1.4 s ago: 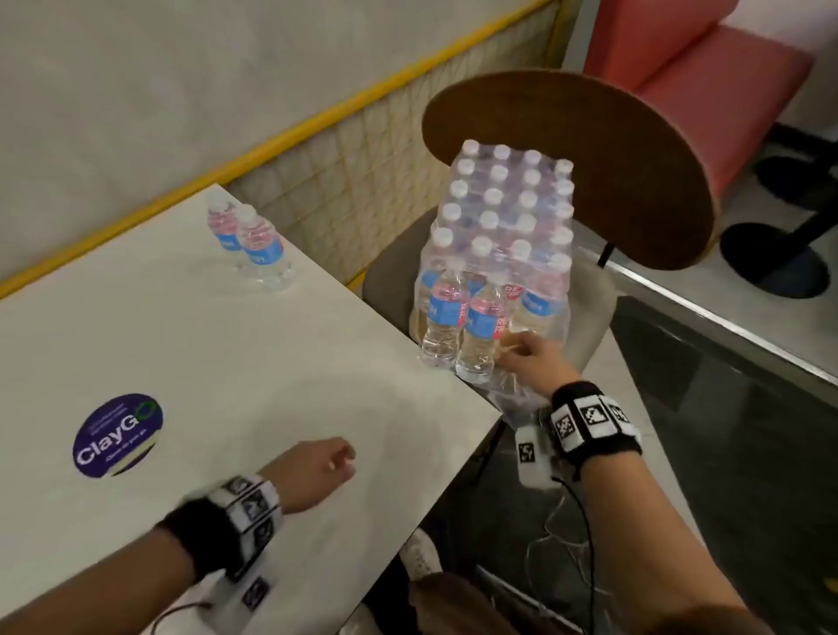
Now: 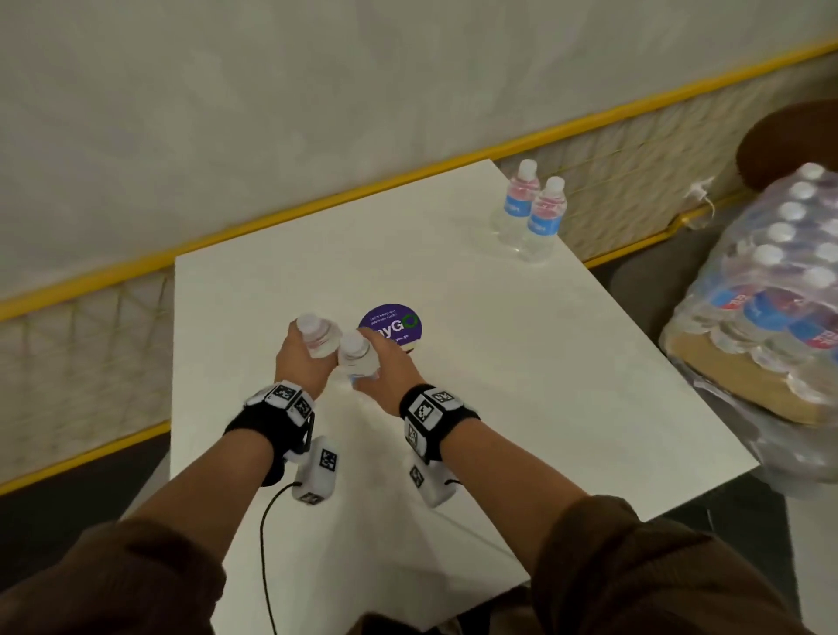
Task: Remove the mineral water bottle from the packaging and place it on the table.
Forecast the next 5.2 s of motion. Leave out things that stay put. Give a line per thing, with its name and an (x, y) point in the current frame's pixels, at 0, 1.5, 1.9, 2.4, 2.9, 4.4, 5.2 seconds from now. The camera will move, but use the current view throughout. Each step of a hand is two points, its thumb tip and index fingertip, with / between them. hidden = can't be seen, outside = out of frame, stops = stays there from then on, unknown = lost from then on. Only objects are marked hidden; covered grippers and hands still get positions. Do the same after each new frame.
small water bottle: (318, 338) hidden (333, 327) stops
small water bottle: (359, 359) hidden hidden hidden (375, 350) stops
small water bottle: hidden (703, 322) (563, 334) (422, 332) (410, 313) stops
small water bottle: hidden outside (817, 334) (695, 345) (471, 355) hidden hidden
small water bottle: hidden hidden hidden hidden hidden (767, 309) (645, 324)
left hand: (343, 346)/(321, 327) (718, 345)/(709, 313) (580, 335)/(579, 321) (420, 328)/(423, 316) (483, 373)/(477, 330) (733, 347)/(735, 296) (644, 339)/(629, 314)
right hand: (353, 387)/(358, 338) (808, 333)/(822, 345) (793, 307)/(773, 335) (687, 327)/(692, 316) (525, 365)/(521, 324) (753, 304)/(749, 288) (837, 349)/outside

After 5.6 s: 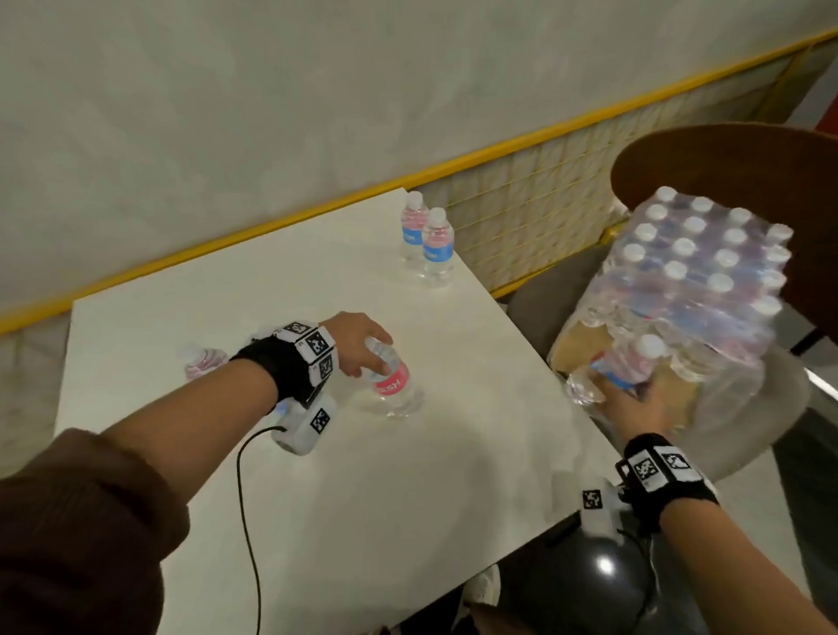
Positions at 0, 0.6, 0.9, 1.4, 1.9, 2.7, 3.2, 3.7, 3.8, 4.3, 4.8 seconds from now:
small water bottle: (390, 380) (315, 394) (319, 393) hidden hidden hidden (313, 380) stops
small water bottle: (618, 369) (295, 450) (266, 446) hidden hidden hidden (250, 444) (250, 444) (250, 444) (250, 444) (210, 463)
small water bottle: hidden hidden hidden hidden (739, 340) (596, 354) (503, 371) (363, 420) (341, 424) (285, 425) (250, 433)
small water bottle: hidden hidden hidden hidden hidden hidden (684, 325) (441, 409) (400, 421) (334, 434) (296, 447)
left hand: (387, 370)/(390, 345) (318, 367)/(330, 355) (317, 375)/(333, 353) (506, 380)/(511, 351) (609, 339)/(606, 297) (611, 371)/(597, 350) (519, 395)/(508, 370) (388, 445)/(370, 403) (362, 440)/(341, 393) (272, 432)/(251, 351) (233, 444)/(237, 357)
right hand: (590, 373)/(618, 358) (291, 486)/(299, 429) (249, 473)/(267, 421) (470, 423)/(474, 409) (664, 363)/(692, 352) (604, 374)/(623, 356) (668, 351)/(685, 337) (431, 419)/(454, 377) (387, 433)/(410, 391) (308, 460)/(343, 408) (275, 488)/(321, 421)

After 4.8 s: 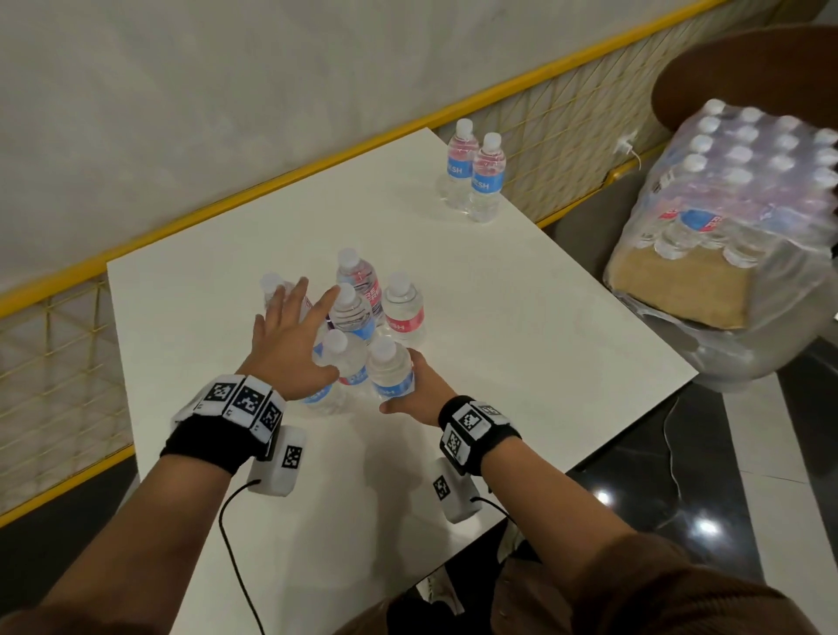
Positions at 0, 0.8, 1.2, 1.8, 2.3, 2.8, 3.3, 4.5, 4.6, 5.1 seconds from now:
small water bottle: (318, 388) (307, 380) (307, 380) (307, 380) (307, 380) (307, 380) (307, 380) (294, 379) (293, 380) (282, 377)
small water bottle: (390, 371) (373, 385) (373, 385) (373, 385) (373, 385) (373, 385) (373, 385) (373, 385) (373, 385) (330, 406)
small water bottle: hidden hidden hidden (761, 207) (650, 252) (629, 286) (524, 309) (379, 338) stops
small water bottle: hidden hidden hidden hidden hidden (708, 194) (680, 253) (411, 365) (407, 367) (376, 379)
left hand: (337, 368)/(331, 285) (357, 256)/(370, 229) (566, 260)/(576, 247) (657, 262)/(662, 204) (682, 266)/(677, 230) (658, 300)/(657, 261) (568, 316)/(545, 296) (287, 405)/(266, 354) (329, 425)/(296, 375) (358, 432)/(288, 379)
right hand: (376, 409)/(402, 350) (405, 395)/(411, 317) (580, 339)/(558, 321) (708, 251)/(720, 212) (669, 246)/(660, 231) (676, 228)/(689, 220) (646, 272)/(658, 248) (386, 412)/(396, 349) (380, 410)/(393, 349) (350, 414)/(383, 344)

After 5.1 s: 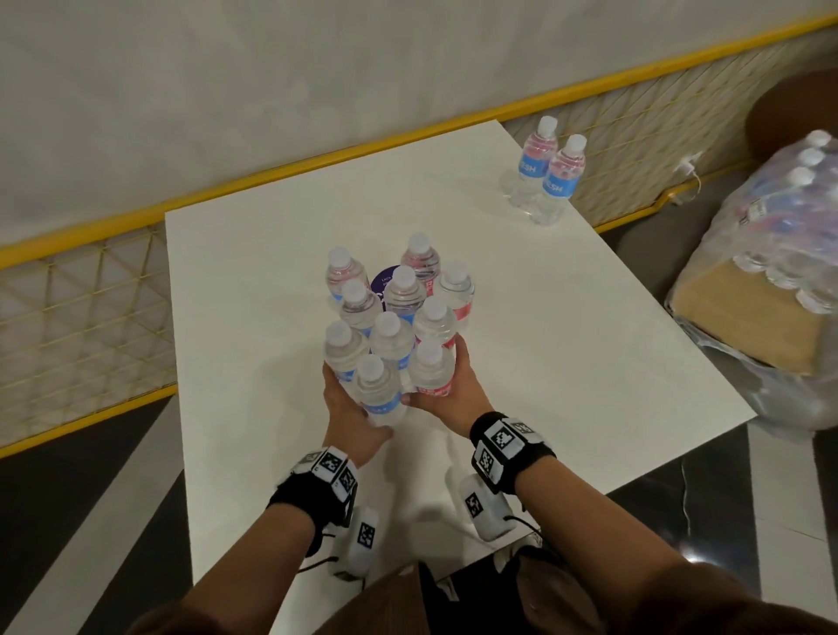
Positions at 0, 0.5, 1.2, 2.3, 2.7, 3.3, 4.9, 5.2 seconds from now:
small water bottle: (347, 278) (338, 263) (337, 253) (336, 246) (333, 229) (342, 229) stops
small water bottle: (360, 308) (337, 296) (294, 266) (287, 256) (279, 239) (291, 237) stops
small water bottle: (420, 262) (420, 262) (420, 262) (403, 273) (383, 281) (394, 276) stops
small water bottle: (405, 295) (384, 288) (367, 281) (363, 269) (351, 255) (357, 252) stops
small water bottle: (454, 292) (454, 292) (454, 292) (392, 311) (369, 316) stops
small water bottle: (346, 354) (321, 340) (273, 304) (243, 270) (234, 255) (243, 254) stops
small water bottle: (392, 340) (368, 328) (316, 298) (317, 275) (309, 258) (316, 254) stops
small water bottle: (380, 389) (353, 373) (298, 339) (267, 301) (260, 274) (269, 270) stops
small water bottle: (436, 323) (412, 321) (360, 317) (348, 305) (335, 290) (342, 287) stops
small water bottle: (432, 369) (403, 365) (341, 355) (307, 317) (295, 298) (303, 300) stops
left hand: (401, 419)/(338, 354) (391, 393)/(322, 348) (381, 377)/(284, 367) (363, 336)/(266, 330) (353, 319)/(264, 297) (486, 375)/(487, 370) (788, 283)/(795, 250) (802, 302)/(792, 262)
right hand: (400, 400)/(439, 335) (373, 402)/(425, 328) (449, 373)/(453, 355) (402, 346)/(421, 274) (373, 351)/(398, 274) (522, 368)/(529, 342) unknown

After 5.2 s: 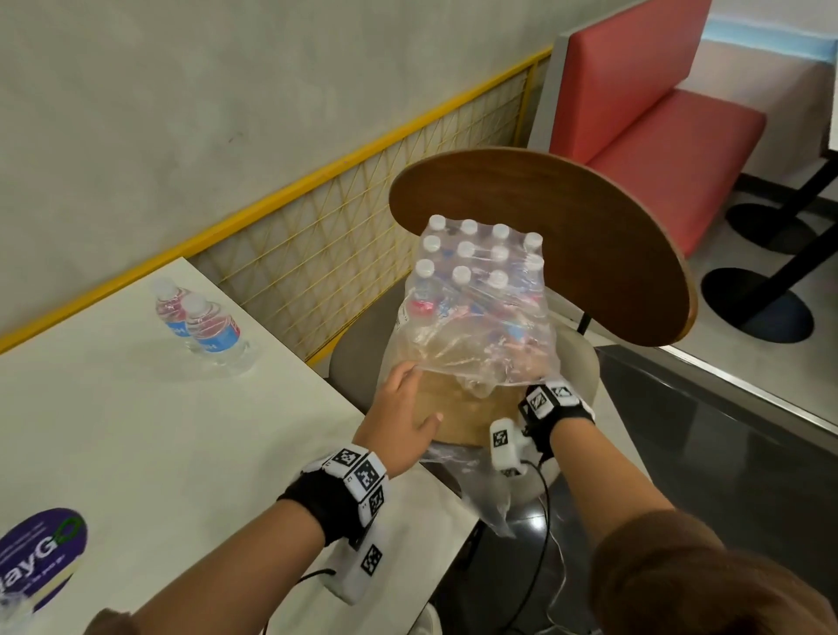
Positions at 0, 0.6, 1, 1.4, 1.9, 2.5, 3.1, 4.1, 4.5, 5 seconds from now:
small water bottle: (504, 360) (362, 411) (328, 410) (276, 446) (100, 595) outside outside stops
small water bottle: hidden (501, 314) (490, 331) (411, 468) outside (51, 633) hidden hidden hidden hidden
small water bottle: hidden hidden hidden hidden hidden hidden hidden (466, 303) (439, 368) (334, 410)
left hand: (441, 410)/(427, 366) (390, 447)/(370, 409) (360, 422)/(335, 397) (310, 447)/(289, 430) (133, 608)/(106, 563) outside (50, 610)/(36, 546) (389, 366)/(394, 322) (431, 419)/(420, 364) (359, 439)/(338, 398)
right hand: (511, 361)/(504, 361) (489, 374)/(498, 345) (471, 347)/(478, 341) (424, 406)/(425, 419) outside/(144, 586) outside/(91, 580) (152, 608)/(178, 543) (468, 358)/(456, 330) (445, 359)/(455, 350) (444, 356)/(454, 336)

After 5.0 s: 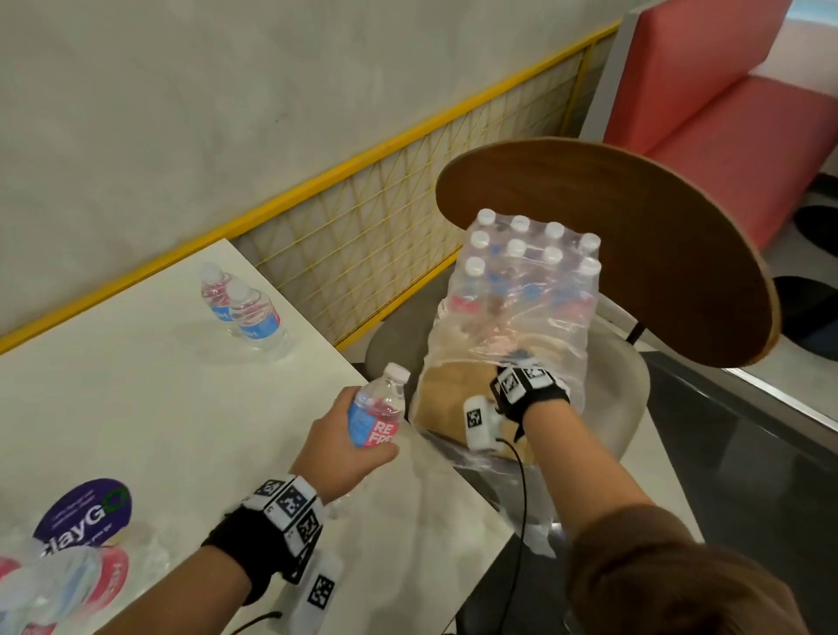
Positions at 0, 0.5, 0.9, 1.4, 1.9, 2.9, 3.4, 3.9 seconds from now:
small water bottle: (377, 412) (344, 413) (268, 518) outside outside outside outside outside
small water bottle: (471, 301) (478, 356) (451, 462) outside outside outside outside outside
left hand: (399, 443)/(379, 399) (376, 428)/(351, 401) (310, 532)/(293, 489) outside outside outside outside outside
right hand: (489, 361)/(499, 340) (499, 370)/(508, 377) (453, 436)/(451, 414) outside outside outside outside outside

